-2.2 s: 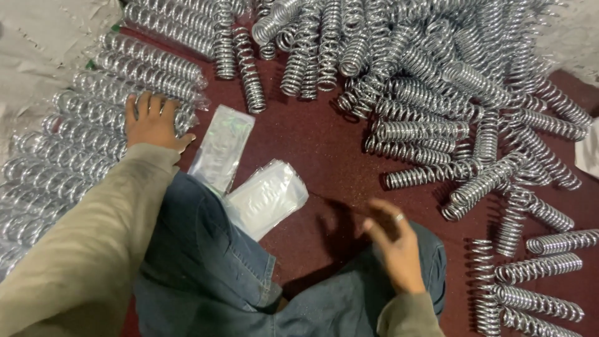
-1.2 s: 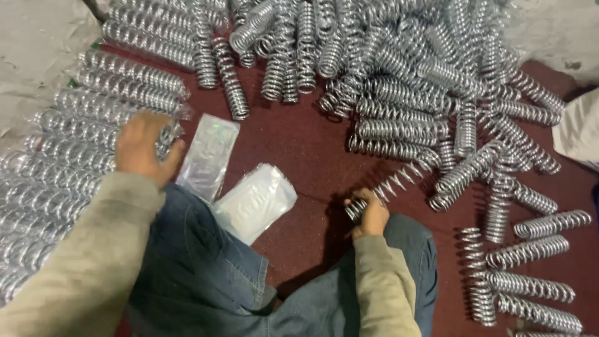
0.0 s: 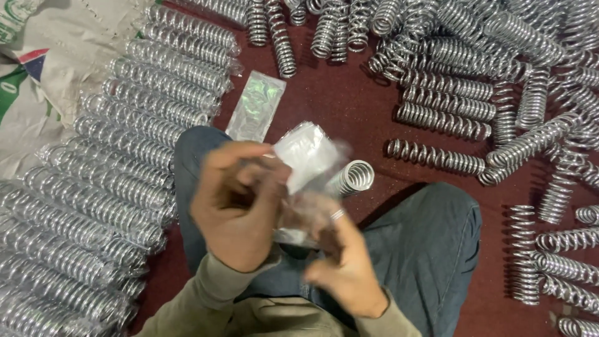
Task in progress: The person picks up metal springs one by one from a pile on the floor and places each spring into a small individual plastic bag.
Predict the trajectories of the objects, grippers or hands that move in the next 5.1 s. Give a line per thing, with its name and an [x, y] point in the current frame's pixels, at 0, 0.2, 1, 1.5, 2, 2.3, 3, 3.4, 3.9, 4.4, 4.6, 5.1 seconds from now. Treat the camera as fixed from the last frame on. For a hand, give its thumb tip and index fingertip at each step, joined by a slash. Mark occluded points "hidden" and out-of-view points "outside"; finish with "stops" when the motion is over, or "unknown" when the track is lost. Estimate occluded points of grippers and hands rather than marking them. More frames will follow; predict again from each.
metal coil spring: [348, 180] [348, 180] [348, 180] [348, 180] [353, 184] [346, 192] [349, 214] [346, 232] [188, 13] [193, 26] stops
metal coil spring: [435, 156] [435, 156] [435, 156] [435, 156] [435, 156] [435, 156] [435, 156] [435, 156] [435, 156] [427, 166] [424, 167] [393, 158]
clear plastic bag: [299, 201] [275, 190] [345, 275] [371, 217] [355, 190] [348, 190] [349, 214] [346, 232] [188, 13] [193, 26] stops
left hand: [281, 172]/[262, 157] [186, 170]/[158, 168] [337, 246]/[343, 257] [343, 169]/[345, 174] [319, 198]/[320, 181] [337, 200]/[335, 175] [366, 213]/[372, 203] [368, 245]/[364, 211] [233, 58]/[226, 18] [257, 100]/[241, 77] [256, 103]/[240, 87] [256, 97]/[252, 99]
right hand: [316, 258]/[309, 201] [367, 234]/[370, 234] [368, 235]/[373, 244] [372, 169]/[369, 170] [356, 181]/[357, 183] [341, 206]/[352, 188] [349, 215]/[347, 215] [363, 235]/[355, 198] [388, 211]/[391, 202] [452, 184]/[448, 162] [458, 180]/[443, 159] [374, 188]/[386, 159]

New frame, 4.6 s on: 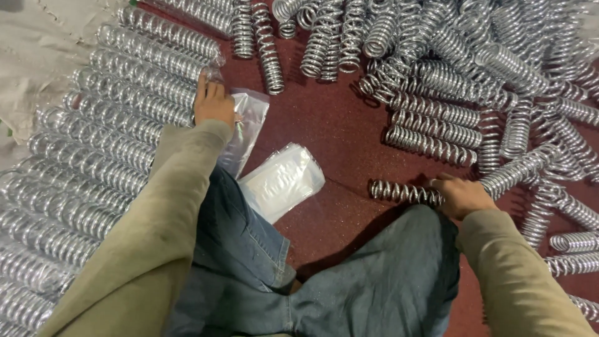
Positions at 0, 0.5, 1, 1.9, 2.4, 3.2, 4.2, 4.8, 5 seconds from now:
metal coil spring: [412, 193] [383, 196] [343, 212] [345, 222] [345, 222] [341, 206] [341, 253] [303, 190] [233, 46]
clear plastic bag: [241, 129] [253, 124] [248, 119] [315, 332] [305, 301] [333, 204] [340, 247] [304, 189] [233, 46]
left hand: [241, 117]/[226, 100] [242, 112]/[238, 114] [229, 97]/[228, 82] [264, 327]/outside [320, 244]/[324, 265] [321, 195]/[315, 190] [358, 244]/[366, 227] [336, 225]/[328, 194] [256, 56]/[247, 43]
right hand: [444, 207]/[430, 184] [363, 223]/[376, 193] [322, 222]/[340, 193] [368, 279]/[356, 280] [352, 269]/[350, 278] [351, 213]/[351, 200] [350, 254]/[346, 249] [368, 250]/[383, 227] [391, 240]/[399, 231]

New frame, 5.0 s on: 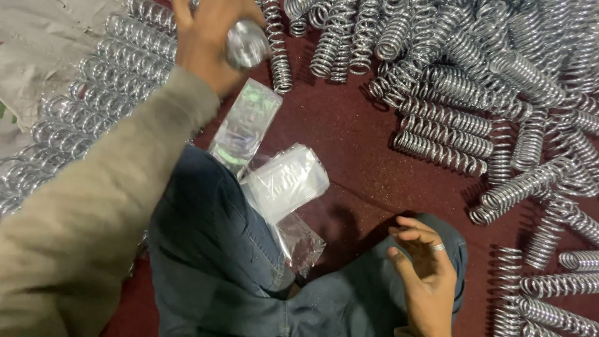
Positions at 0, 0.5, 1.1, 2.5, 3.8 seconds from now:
metal coil spring: [239, 39] [187, 32] [183, 29] hidden hidden
metal coil spring: [278, 51] [278, 51] [278, 51] [357, 204] [364, 227]
clear plastic bag: [239, 39] [187, 32] [183, 29] hidden hidden
clear plastic bag: [288, 232] [288, 232] [288, 232] [282, 224] [328, 311]
left hand: [262, 51]/[254, 37] [229, 75]/[214, 31] [224, 58]/[191, 21] [268, 175]/[260, 172] [356, 282]/[357, 277]
right hand: [393, 247]/[401, 238] [374, 235]/[376, 228] [373, 224]/[374, 215] [329, 194]/[351, 178] [385, 283]/[376, 284]

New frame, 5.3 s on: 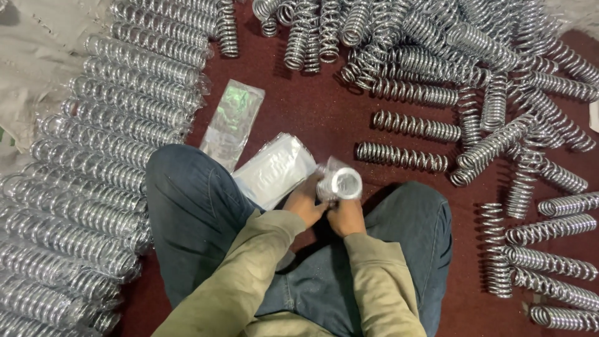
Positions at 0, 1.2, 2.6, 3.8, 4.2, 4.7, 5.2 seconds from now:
metal coil spring: [340, 184] [314, 199] [162, 48] hidden hidden hidden hidden
clear plastic bag: [337, 183] [316, 201] [162, 50] hidden hidden hidden hidden
clear plastic bag: hidden hidden [231, 129] [256, 80] [306, 218] [314, 287] [328, 214]
left hand: [329, 201]/[323, 178] [335, 186]/[335, 183] [210, 80]/[198, 55] [229, 73]/[240, 64] [291, 226]/[303, 217] [312, 249]/[319, 271] [314, 174]/[316, 183]
right hand: [331, 207]/[335, 187] [340, 199]/[342, 190] [445, 172]/[459, 173] [317, 197]/[348, 163] [342, 200]/[333, 207] [337, 242]/[338, 254] [343, 177]/[336, 184]

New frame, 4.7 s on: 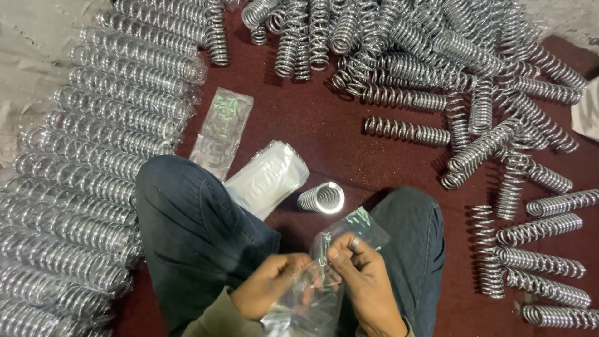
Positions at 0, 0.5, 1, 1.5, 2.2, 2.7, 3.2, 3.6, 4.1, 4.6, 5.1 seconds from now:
metal coil spring: [321, 198] [321, 198] [325, 203] [322, 188] [305, 227] [179, 5] [168, 20] hidden hidden hidden hidden
metal coil spring: [216, 32] [216, 32] [216, 32] [216, 32] [216, 32] [216, 32] [216, 32] [236, 52] [327, 184] [324, 192] [324, 192]
clear plastic bag: [309, 295] [322, 220] [324, 201] [320, 179] [313, 225] [174, 14] [158, 32] hidden hidden hidden hidden
clear plastic bag: hidden hidden hidden [289, 226] [289, 226] [289, 226] [289, 226] [289, 226] [275, 239] [258, 258] [318, 287]
left hand: [305, 257]/[313, 278] [307, 179]/[309, 188] [298, 209]/[300, 188] [324, 212]/[307, 182] [348, 244]/[349, 225] [197, 49]/[212, 22] [236, 54]/[201, 30] [238, 71]/[240, 72] [290, 257]/[288, 240] [259, 233]/[264, 223] [294, 246]/[309, 250]
right hand: [330, 249]/[332, 261] [335, 182]/[329, 189] [324, 207]/[329, 191] [311, 228]/[329, 188] [345, 230]/[335, 204] [373, 220]/[374, 218] [355, 223]/[354, 218] [338, 200]/[337, 194] [306, 178]/[324, 173] [278, 276]/[281, 247] [366, 252]/[358, 253]

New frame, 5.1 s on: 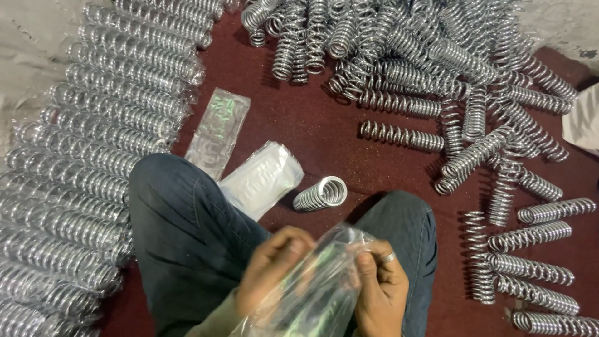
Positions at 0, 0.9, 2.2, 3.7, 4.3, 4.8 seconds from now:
metal coil spring: [320, 194] [320, 194] [323, 197] [243, 59] [170, 17] [154, 16]
clear plastic bag: [314, 286] [295, 268] [323, 197] [243, 59] [170, 17] [154, 16]
left hand: [291, 244]/[305, 249] [309, 213]/[306, 233] [313, 215]/[306, 184] [273, 56]/[257, 36] [203, 48]/[186, 10] [210, 63]/[200, 40]
right hand: [362, 252]/[354, 253] [338, 238]/[333, 242] [320, 220]/[321, 204] [376, 227]/[384, 207] [382, 219]/[387, 212] [382, 152]/[394, 121]

